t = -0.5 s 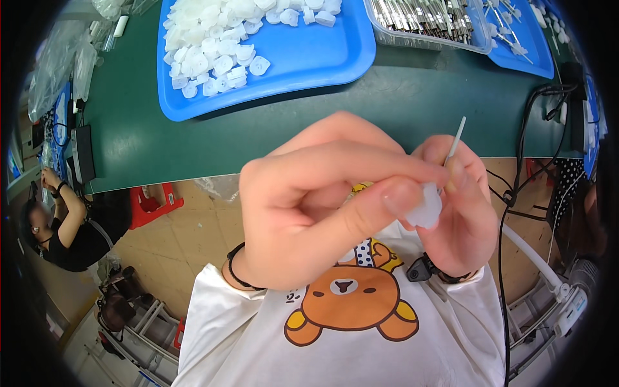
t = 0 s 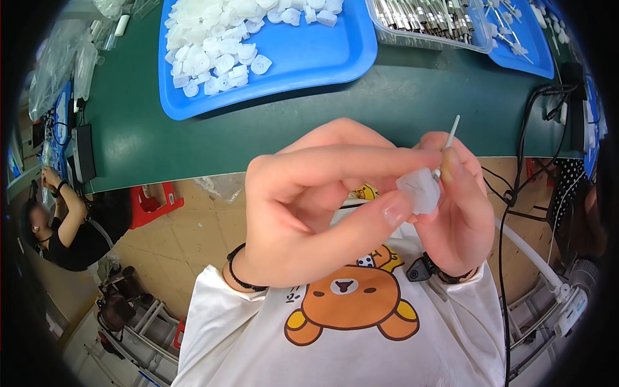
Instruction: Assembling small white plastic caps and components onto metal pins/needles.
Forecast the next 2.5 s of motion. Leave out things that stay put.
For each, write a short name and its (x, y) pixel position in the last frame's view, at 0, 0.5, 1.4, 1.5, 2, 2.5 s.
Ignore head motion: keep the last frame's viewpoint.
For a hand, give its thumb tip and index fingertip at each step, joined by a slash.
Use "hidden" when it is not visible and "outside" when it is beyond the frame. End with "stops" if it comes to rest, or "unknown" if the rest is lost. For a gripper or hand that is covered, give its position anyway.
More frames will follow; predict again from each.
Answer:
white plastic cap: (419, 191) (424, 195) (401, 246) (399, 249) (519, 82) hidden
metal pin with pale green shaft: (447, 147) (449, 148) (472, 205) (471, 207) (542, 45) hidden
left hand: (393, 210)/(418, 156) (392, 204)/(421, 164) (400, 240)/(387, 219) (400, 238)/(381, 221) (319, 86)/(315, 50) (249, 56)/(247, 38)
right hand: (457, 141)/(420, 158) (459, 144)/(419, 157) (436, 230)/(434, 204) (431, 234)/(434, 210) (526, 52)/(512, 33) (427, 9)/(443, 5)

